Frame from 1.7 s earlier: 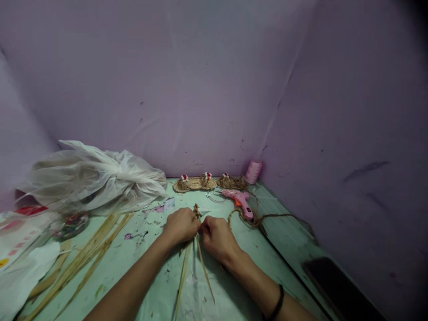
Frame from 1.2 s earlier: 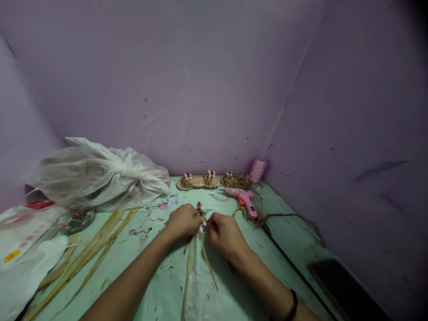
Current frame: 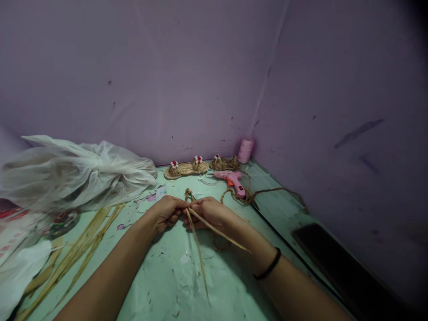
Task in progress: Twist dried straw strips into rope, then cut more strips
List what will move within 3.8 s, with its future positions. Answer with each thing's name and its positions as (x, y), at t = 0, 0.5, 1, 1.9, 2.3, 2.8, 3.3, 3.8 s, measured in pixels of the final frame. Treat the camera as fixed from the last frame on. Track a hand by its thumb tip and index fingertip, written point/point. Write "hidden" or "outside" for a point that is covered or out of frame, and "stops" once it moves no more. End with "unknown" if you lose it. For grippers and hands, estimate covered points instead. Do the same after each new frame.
left hand: (190, 204)/(182, 210) (191, 207)/(183, 214) (189, 210)/(187, 215) (188, 213)/(184, 215) (188, 212)/(182, 213) (185, 214)/(183, 214) (184, 215)/(185, 215) (186, 217)/(186, 220)
right hand: (189, 211)/(185, 211) (193, 213)/(190, 208) (190, 212)/(187, 214) (192, 217)/(190, 215) (192, 214)/(192, 218) (199, 198)/(199, 203) (191, 214)/(191, 216) (190, 212)/(189, 214)

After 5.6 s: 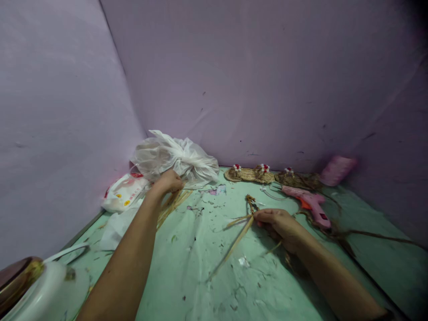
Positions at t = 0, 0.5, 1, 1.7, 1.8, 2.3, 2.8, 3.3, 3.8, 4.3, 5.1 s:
dried straw strip: (167, 208) (210, 225) (234, 228) (243, 251) (243, 255) (261, 270) (272, 271) (271, 273) (271, 274) hidden hidden
left hand: (182, 190)/(183, 190) (229, 205)/(229, 209) (248, 216)/(243, 220) (253, 217)/(252, 220) (255, 217)/(251, 219) (264, 217)/(256, 220) (255, 215)/(254, 219) (254, 215)/(249, 215) (256, 216)/(250, 217) (252, 216)/(244, 213) (248, 219)/(247, 219)
right hand: (254, 216)/(258, 223) (256, 216)/(256, 219) (256, 216)/(255, 218) (256, 217)/(252, 217) (256, 217)/(252, 216) (257, 216)/(255, 216) (255, 216)/(256, 219) (256, 218)/(256, 219) (259, 218)/(260, 221) (254, 223)/(250, 223) (253, 218)/(258, 223)

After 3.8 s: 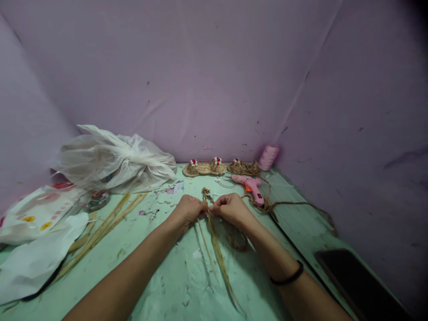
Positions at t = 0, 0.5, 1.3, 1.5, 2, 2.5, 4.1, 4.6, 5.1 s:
left hand: (208, 209)/(202, 211) (204, 210)/(196, 209) (201, 213)/(200, 213) (198, 213)/(198, 216) (202, 206)/(201, 211) (203, 216)/(200, 216) unknown
right hand: (211, 210)/(213, 213) (205, 216)/(203, 217) (205, 211)/(209, 215) (206, 210)/(206, 216) (207, 211)/(208, 213) (208, 215)/(205, 217) (205, 216)/(204, 214) (203, 216)/(205, 215) (209, 222)/(207, 226)

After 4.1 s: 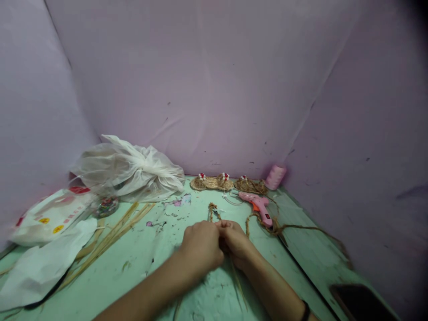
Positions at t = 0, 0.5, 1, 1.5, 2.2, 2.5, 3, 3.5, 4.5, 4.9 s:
right hand: (214, 234)/(212, 231) (211, 233)/(213, 232) (218, 240)/(214, 244) (216, 226)/(214, 234) (215, 238)/(214, 236) (213, 235)/(216, 237) (222, 239)/(221, 244) (241, 230)/(237, 231) (209, 246)/(209, 248) (217, 224)/(214, 224)

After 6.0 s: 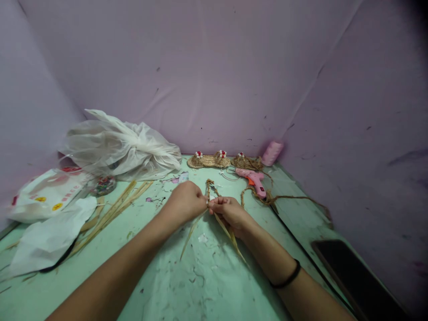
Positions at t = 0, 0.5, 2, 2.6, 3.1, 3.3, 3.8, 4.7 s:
left hand: (207, 207)/(205, 210) (207, 213)/(207, 215) (205, 211)/(202, 211) (206, 211)/(202, 212) (204, 212)/(200, 211) (202, 213)/(202, 213) (204, 219)/(205, 219) (208, 212)/(206, 213)
right hand: (208, 208)/(211, 210) (211, 213)/(210, 212) (216, 204)/(213, 206) (210, 212)/(210, 214) (217, 205)/(214, 204) (207, 211)/(208, 215) (207, 211)/(209, 212) (212, 212)/(209, 213)

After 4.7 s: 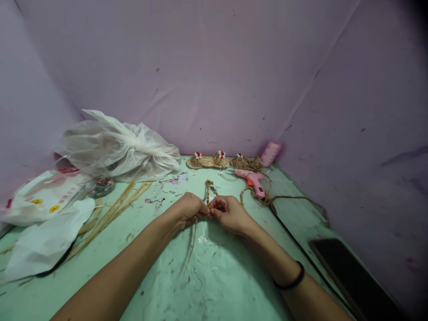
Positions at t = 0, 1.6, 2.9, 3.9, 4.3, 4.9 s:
dried straw strip: hidden (185, 174) (217, 236) (186, 250) (184, 253) (183, 256)
right hand: (212, 213)/(209, 214) (172, 156)/(173, 154) (214, 212)/(212, 218) (207, 210)/(213, 210) (206, 210)/(216, 212) (212, 212)/(212, 213)

